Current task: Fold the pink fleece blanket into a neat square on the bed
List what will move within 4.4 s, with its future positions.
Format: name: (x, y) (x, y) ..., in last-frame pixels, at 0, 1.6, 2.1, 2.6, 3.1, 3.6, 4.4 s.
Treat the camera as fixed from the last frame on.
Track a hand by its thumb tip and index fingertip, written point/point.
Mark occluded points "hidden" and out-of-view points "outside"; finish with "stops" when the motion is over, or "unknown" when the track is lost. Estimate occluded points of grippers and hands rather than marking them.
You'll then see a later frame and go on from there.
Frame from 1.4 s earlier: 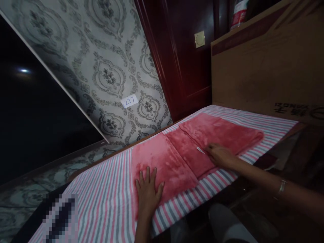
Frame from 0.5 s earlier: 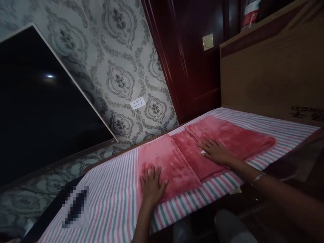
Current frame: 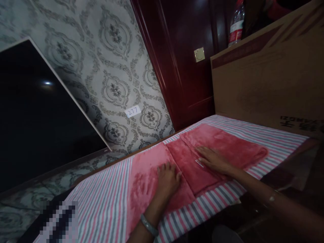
pink fleece blanket: (190, 162) (185, 161) (183, 159) (172, 165) (170, 175) (171, 174) (168, 175)
left hand: (180, 172)/(177, 164) (223, 163)/(212, 149) (218, 157)/(206, 145) (147, 142)/(158, 142) (152, 154)/(150, 147) unknown
right hand: (199, 158)/(195, 150) (255, 148)/(249, 142) (236, 134)/(219, 138) unknown

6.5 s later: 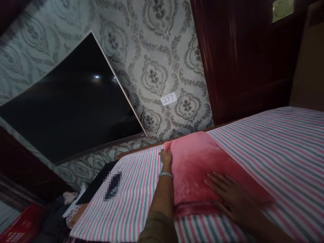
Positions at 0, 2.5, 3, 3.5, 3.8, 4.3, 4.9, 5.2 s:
pink fleece blanket: (207, 169) (237, 193) (265, 190) (210, 121) (217, 173) stops
left hand: (171, 150)/(165, 149) (184, 205)/(168, 169) (171, 185)/(168, 172) (147, 137)/(143, 126) (175, 209)/(185, 198) (182, 210)/(189, 194) (190, 158)/(182, 147) (201, 169)/(191, 157)

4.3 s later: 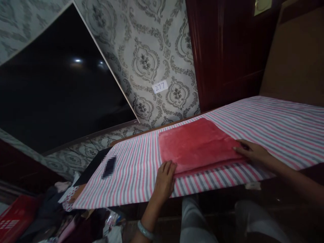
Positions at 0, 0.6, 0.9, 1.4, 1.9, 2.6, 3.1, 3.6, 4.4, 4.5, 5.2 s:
left hand: (170, 177)/(176, 164) (177, 138)/(171, 129) (186, 147)/(178, 139) (185, 147)/(178, 138) (187, 147)/(179, 138) (201, 159)/(194, 147) (196, 160)/(188, 148) (174, 164)/(169, 155) (181, 137)/(178, 132) (181, 136)/(177, 131) (180, 139)/(175, 134)
right hand: (233, 146)/(234, 143) (189, 134)/(186, 126) (191, 145)/(187, 137) (199, 138)/(200, 130) (203, 140)/(202, 133) (202, 152)/(197, 144) (219, 148)/(217, 140) (219, 142)/(215, 138) (186, 134)/(184, 130) (187, 133)/(185, 130) (197, 129)/(198, 126)

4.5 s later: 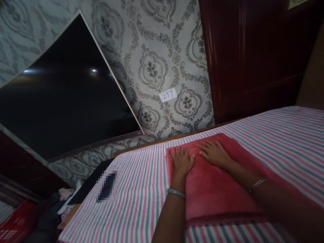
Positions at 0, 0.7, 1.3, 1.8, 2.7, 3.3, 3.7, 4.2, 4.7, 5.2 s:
pink fleece blanket: (215, 175) (215, 175) (215, 175) (215, 175) (221, 176) (223, 179) (221, 183) (220, 180) stops
left hand: (194, 155)/(188, 147) (192, 160)/(185, 151) (213, 192)/(204, 172) (228, 209)/(214, 182) (180, 209)/(176, 199) (185, 209)/(183, 203) (171, 205)/(174, 211) (175, 209)/(173, 216) (172, 208)/(171, 215) (162, 199)/(157, 191)
right hand: (201, 151)/(198, 145) (214, 146)/(214, 141) (229, 176)/(220, 163) (229, 187)/(220, 172) (295, 192)/(284, 181) (282, 186)/(279, 176) unknown

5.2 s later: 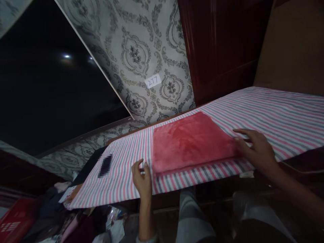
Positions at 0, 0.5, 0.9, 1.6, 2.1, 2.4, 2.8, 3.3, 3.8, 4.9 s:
left hand: (150, 161)/(147, 159) (181, 148)/(172, 138) (181, 149)/(172, 139) (182, 149)/(174, 139) (184, 155)/(178, 143) (184, 154)/(177, 143) (184, 154)/(177, 143) (174, 145)/(172, 138) (182, 136)/(175, 129) (183, 161)/(178, 149)
right hand: (231, 138)/(228, 132) (189, 146)/(187, 135) (190, 146)/(187, 136) (205, 153)/(199, 145) (185, 147)/(181, 140) (186, 147)/(181, 140) (197, 160)/(191, 150) (195, 136)/(189, 131) (188, 131)/(186, 126) (214, 153)/(207, 144)

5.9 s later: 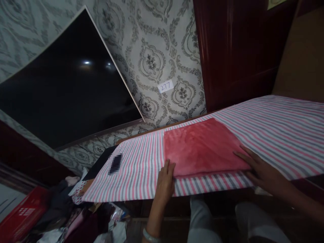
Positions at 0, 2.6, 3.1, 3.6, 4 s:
pink fleece blanket: (204, 148) (189, 115) (199, 147) (199, 147) (197, 147)
left hand: (166, 179)/(174, 164) (153, 125)/(150, 121) (162, 157)/(163, 157) (160, 155)/(155, 153) (190, 148)/(185, 137)

